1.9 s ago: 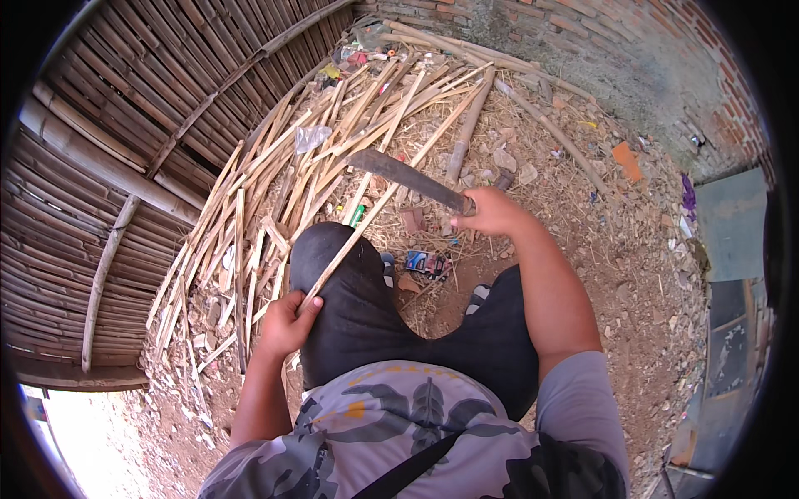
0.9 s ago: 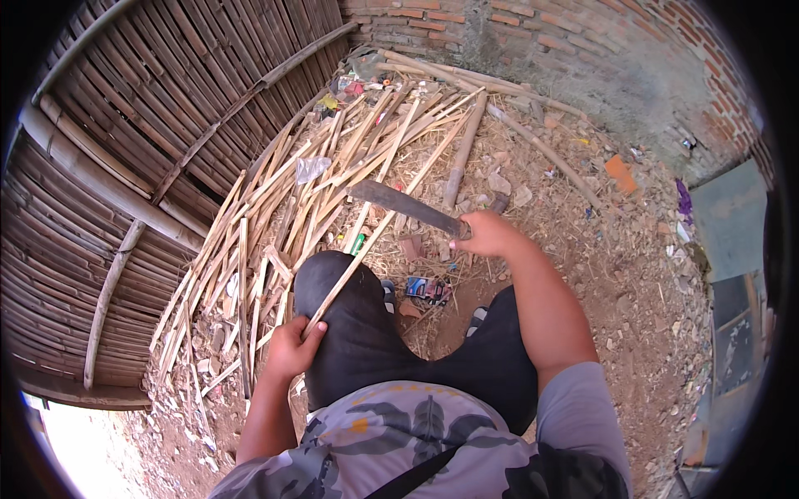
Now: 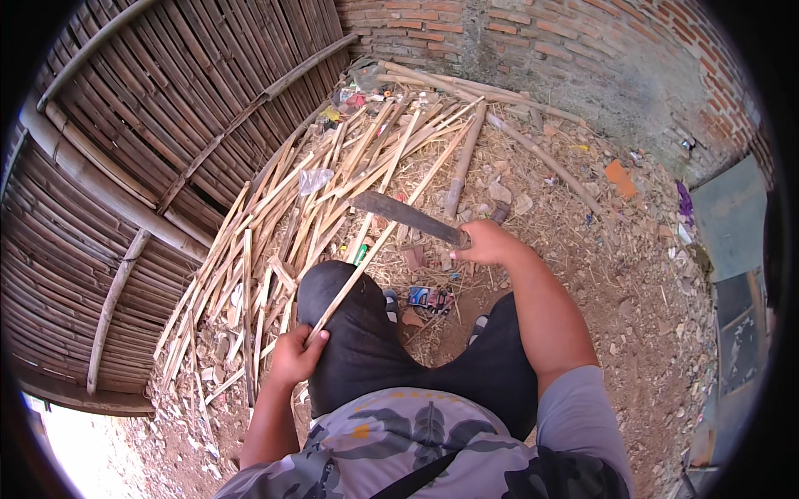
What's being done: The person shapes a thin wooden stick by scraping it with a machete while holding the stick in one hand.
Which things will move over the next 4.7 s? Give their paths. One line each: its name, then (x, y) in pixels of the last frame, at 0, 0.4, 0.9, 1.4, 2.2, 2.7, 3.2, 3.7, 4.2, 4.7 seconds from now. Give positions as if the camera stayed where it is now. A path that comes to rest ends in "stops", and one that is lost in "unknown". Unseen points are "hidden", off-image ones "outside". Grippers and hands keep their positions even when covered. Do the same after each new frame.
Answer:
dark steel machete: (416, 218) (416, 220) (414, 220) (411, 218) (431, 207) (424, 212) (428, 210) (423, 220) (420, 224) (413, 226)

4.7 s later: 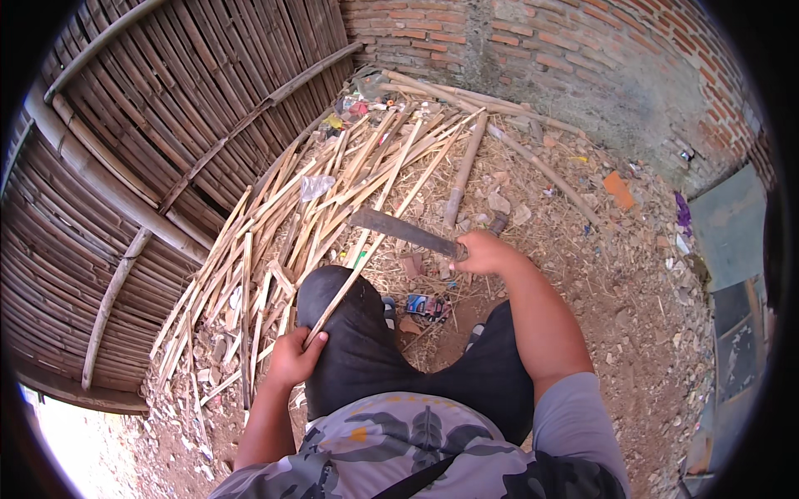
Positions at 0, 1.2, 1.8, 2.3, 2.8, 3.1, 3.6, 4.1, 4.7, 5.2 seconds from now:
dark steel machete: (413, 233) (415, 234) (410, 233) (403, 241) stops

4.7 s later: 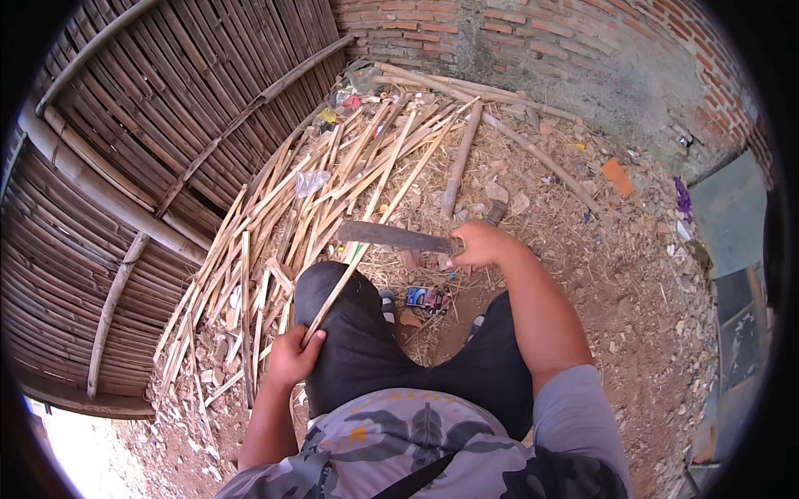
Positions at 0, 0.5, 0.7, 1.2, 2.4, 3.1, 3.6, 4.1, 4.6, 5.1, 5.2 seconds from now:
dark steel machete: (404, 238) (401, 239) (419, 220) (404, 236) (423, 216) (414, 215) stops

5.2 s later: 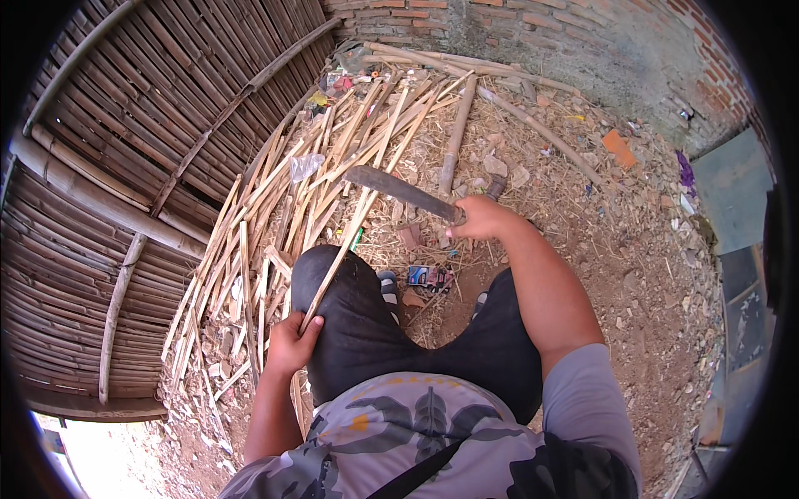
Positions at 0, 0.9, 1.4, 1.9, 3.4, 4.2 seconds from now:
dark steel machete: (409, 193) (408, 192) (403, 191) (399, 212) (427, 178) (420, 191)

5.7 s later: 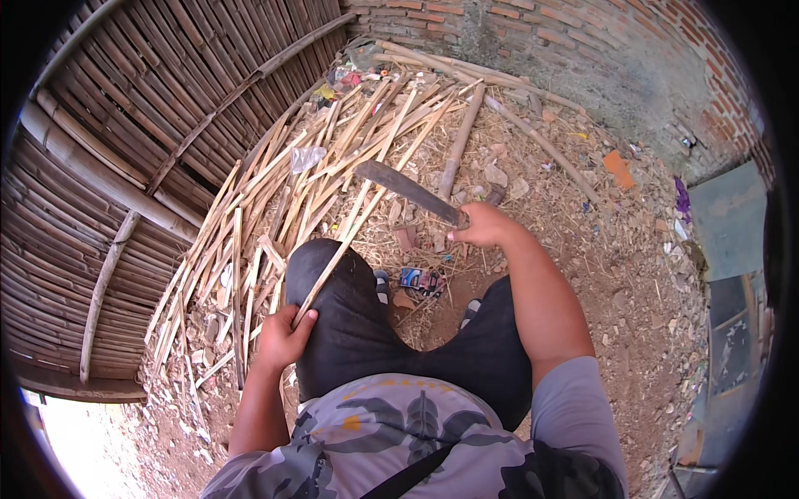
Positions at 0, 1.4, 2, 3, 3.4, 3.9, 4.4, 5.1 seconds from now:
dark steel machete: (417, 193) (412, 192) (407, 190) (399, 201) (411, 186) (416, 188) (426, 181) (409, 202)

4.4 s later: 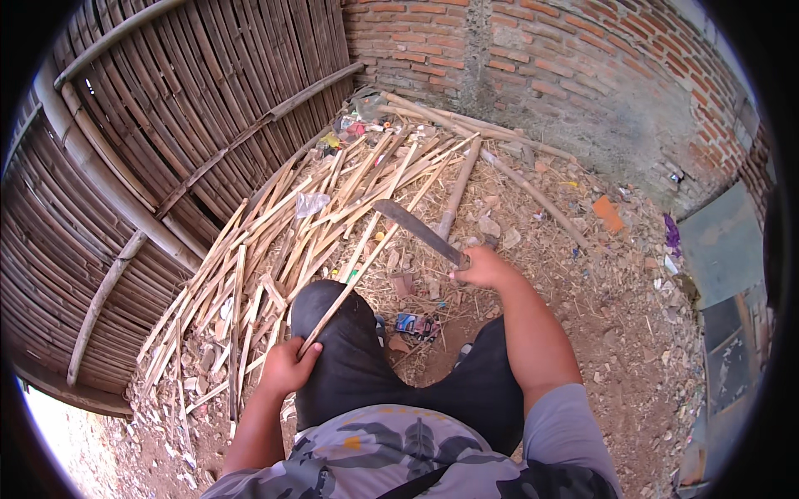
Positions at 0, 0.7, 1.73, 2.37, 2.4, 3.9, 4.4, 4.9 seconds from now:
dark steel machete: (424, 232) (408, 251) (417, 247) (416, 244) (415, 245) (409, 246) stops

